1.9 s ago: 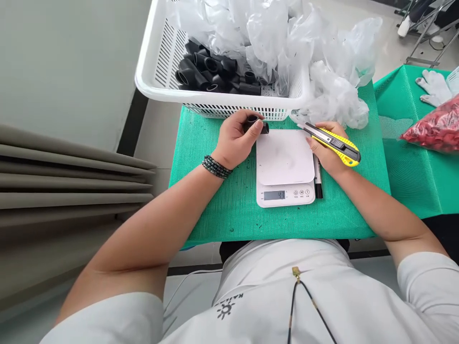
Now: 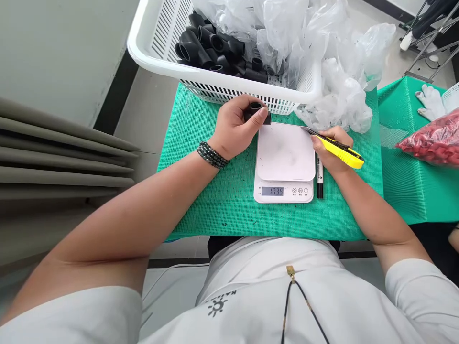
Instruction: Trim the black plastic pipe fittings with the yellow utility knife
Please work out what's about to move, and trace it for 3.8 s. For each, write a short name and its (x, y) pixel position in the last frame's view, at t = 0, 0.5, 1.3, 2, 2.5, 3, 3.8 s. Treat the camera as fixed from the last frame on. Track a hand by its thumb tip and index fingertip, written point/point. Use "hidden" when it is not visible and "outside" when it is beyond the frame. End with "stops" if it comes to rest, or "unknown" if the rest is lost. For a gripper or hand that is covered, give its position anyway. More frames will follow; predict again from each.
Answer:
black plastic pipe fitting: (257, 114) (258, 115) (260, 112) (255, 108) (272, 140) (280, 155) (277, 153)
yellow utility knife: (336, 148) (339, 152) (343, 141) (336, 138) (347, 155) (364, 179) (333, 191)
left hand: (272, 109)/(267, 112) (273, 109)/(267, 113) (274, 110)/(270, 110) (270, 107)/(268, 107) (291, 156)/(280, 139) (300, 170)/(285, 158) (294, 164)/(283, 154)
right hand: (311, 139)/(317, 140) (314, 139)/(319, 138) (309, 132)/(316, 131) (312, 130)/(325, 124) unknown

